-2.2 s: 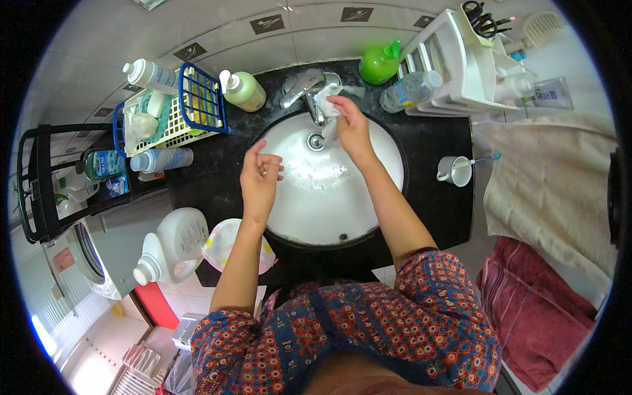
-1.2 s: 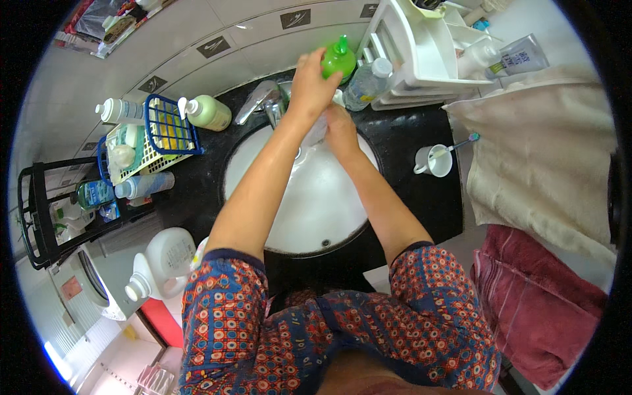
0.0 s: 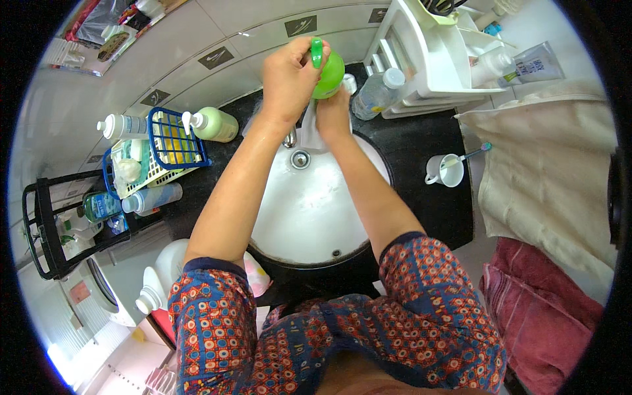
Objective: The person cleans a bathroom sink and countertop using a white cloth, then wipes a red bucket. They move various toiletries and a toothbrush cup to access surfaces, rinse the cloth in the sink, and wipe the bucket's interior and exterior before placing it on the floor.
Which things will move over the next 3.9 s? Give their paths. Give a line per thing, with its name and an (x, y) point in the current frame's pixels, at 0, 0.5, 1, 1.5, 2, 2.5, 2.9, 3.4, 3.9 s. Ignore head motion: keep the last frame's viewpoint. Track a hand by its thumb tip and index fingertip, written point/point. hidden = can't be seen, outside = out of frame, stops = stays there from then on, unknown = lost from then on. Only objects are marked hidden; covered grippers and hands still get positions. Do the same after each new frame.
white cloth: (311, 126) (350, 158) (384, 141) (365, 115) (352, 100) (387, 134) (398, 140) (390, 142) (356, 204)
round green pump bottle: (326, 72) (345, 72) (337, 68) stops
clear plastic bottle: (377, 94) (377, 94) (377, 94) (341, 103) (311, 140) (364, 97) (375, 82) (378, 72) (371, 81)
left hand: (328, 50)/(325, 50) (350, 51)/(346, 52) (355, 70)/(335, 40) (364, 111)/(346, 80) (334, 146)/(315, 116) (386, 99)/(369, 74) (395, 81)/(378, 57) (397, 78)/(377, 50) (346, 215)/(348, 188)
right hand: (319, 100)/(324, 83) (362, 166)/(355, 150) (383, 162)/(385, 140) (343, 143)/(350, 118) (333, 122)/(338, 104) (375, 150)/(388, 133) (423, 122)/(440, 118) (397, 134)/(411, 123) (372, 199)/(366, 187)

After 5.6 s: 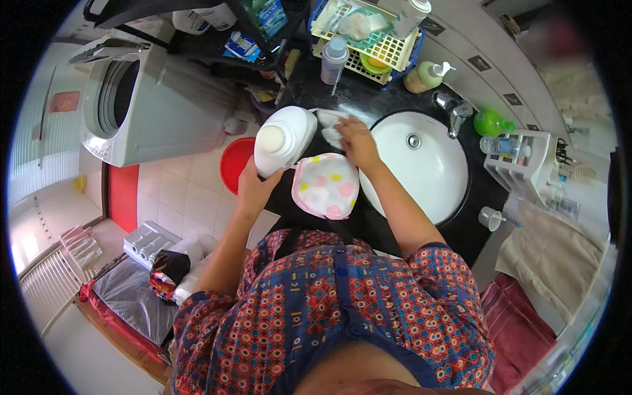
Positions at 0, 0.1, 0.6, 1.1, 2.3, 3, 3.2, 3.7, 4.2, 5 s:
white cloth: (332, 127) (339, 119) (346, 121) (335, 112) (313, 123) (313, 123) (313, 123) (313, 123) (313, 123) hidden
white detergent jug: (284, 139) (283, 138) (196, 172) (172, 227) (122, 199) (148, 149) (142, 144) (130, 143) (161, 167) (319, 141)
left hand: (278, 170)/(266, 151) (282, 167)/(271, 151) (203, 188)/(198, 182) (181, 230)/(179, 227) (175, 204)/(175, 184) (113, 144)/(112, 147) (113, 140)/(112, 140) (114, 138)/(115, 136) (134, 137)/(130, 126) (158, 121)/(152, 110)
right hand: (344, 141)/(337, 127) (350, 137)/(344, 123) (356, 134)/(348, 121) (343, 122)/(338, 109) (181, 211)/(176, 191) (185, 169)/(193, 160) (174, 166)/(182, 159) (165, 171)/(175, 162) (212, 192)/(222, 183) (340, 154)/(351, 152)

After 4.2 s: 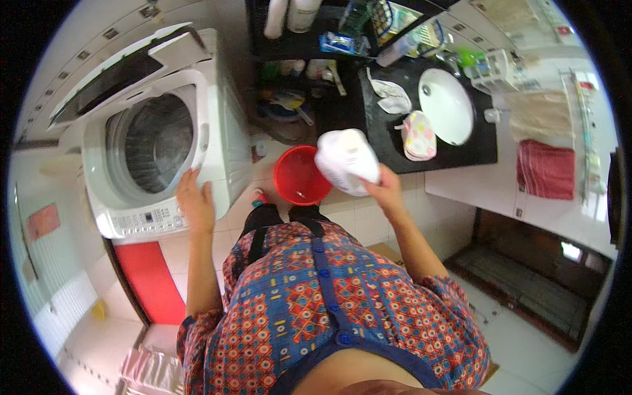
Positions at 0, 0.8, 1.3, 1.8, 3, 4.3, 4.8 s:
white detergent jug: (347, 161) (405, 110) (375, 123) stops
left hand: (206, 184)/(196, 172) (235, 151)/(218, 143) (250, 191)/(238, 180) (215, 306)/(209, 305) (136, 361)/(141, 357) (132, 356)/(132, 361) (132, 359)/(131, 361)
right hand: (361, 180)/(364, 169) (413, 116)/(415, 113) (292, 162)/(285, 147) (178, 127)/(194, 111) (132, 245)/(132, 238) (121, 257)/(123, 251) (147, 263)/(151, 258)

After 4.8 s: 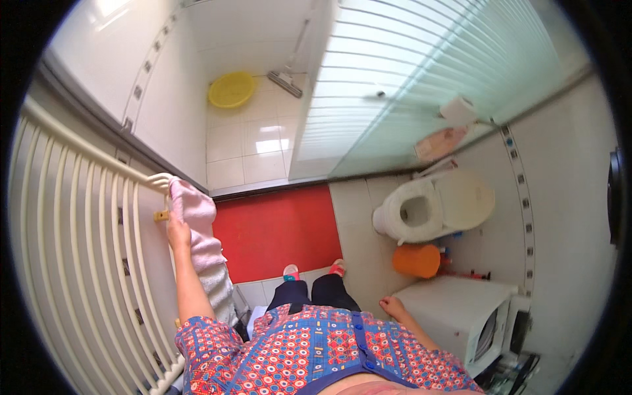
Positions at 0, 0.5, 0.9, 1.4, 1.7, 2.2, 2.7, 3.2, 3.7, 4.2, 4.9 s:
white detergent jug: outside outside outside outside outside outside outside (486, 394) (445, 370) (397, 333) (405, 333)
left hand: (182, 222)/(175, 215) (178, 183)/(165, 167) (337, 262)/(342, 254) (433, 296)/(439, 295) (472, 291)/(476, 291) (480, 320)/(484, 322) (475, 350)/(488, 342) (474, 351)/(485, 343) (475, 351)/(488, 344) (481, 355)/(493, 339) (483, 359)/(493, 335)
right hand: (379, 302)/(380, 302) (368, 314)/(368, 314) (365, 359)/(364, 360) (391, 362)/(389, 362) (427, 357)/(426, 355) (439, 372)/(438, 371) outside outside (434, 377)/(432, 376) (387, 331)/(385, 335) (380, 346)/(375, 344)

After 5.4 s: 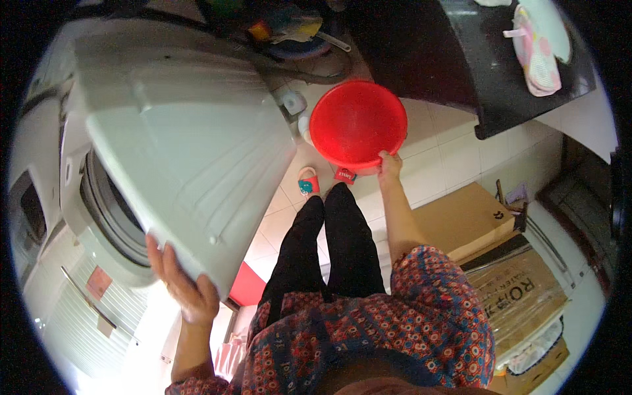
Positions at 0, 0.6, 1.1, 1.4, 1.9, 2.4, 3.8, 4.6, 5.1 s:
red bucket: (357, 125) (381, 178) (269, 243) (196, 270) (151, 243) (142, 221) (135, 230) (125, 268) (183, 293)
left hand: (197, 270)/(165, 243) (275, 202)/(244, 181) (257, 279)/(248, 270) (211, 288)/(211, 279) (166, 256)/(162, 250) (161, 226)/(162, 226) (164, 234)/(164, 237) (131, 276)/(138, 277) (172, 311)/(180, 307)
right hand: (380, 149)/(386, 142) (428, 176)/(422, 162) (293, 237)/(285, 228) (196, 264)/(193, 257) (138, 246)/(139, 243) (122, 230)/(124, 229) (120, 241)/(121, 242) (137, 275)/(133, 261) (212, 291)/(207, 274)

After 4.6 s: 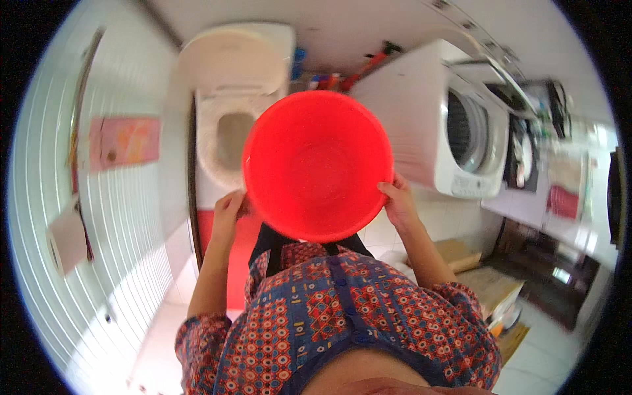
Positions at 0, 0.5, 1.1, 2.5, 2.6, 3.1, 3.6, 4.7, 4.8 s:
white cloth: (518, 147) (518, 147) (518, 147) (519, 147) (514, 145) (514, 135) (516, 129) (535, 152) (529, 157)
red bucket: (318, 166) (418, 225) (490, 236) (547, 206) (548, 199) (550, 180) (549, 175) (545, 171) (543, 166)
left hand: (239, 192)/(249, 201) (370, 256)/(356, 260) (464, 227)/(459, 227) (513, 155)/(516, 149) (509, 151)/(513, 145) (512, 140)/(513, 131) (515, 132)/(516, 123) (537, 156)/(532, 148) (531, 159)/(527, 152)
right hand: (379, 184)/(377, 168) (448, 225)/(444, 213) (499, 252)/(500, 251) (554, 222)/(553, 221) (557, 213)/(556, 212) (562, 193)/(560, 192) (562, 185)/(560, 182) (559, 178)/(557, 174) (557, 173)/(555, 169)

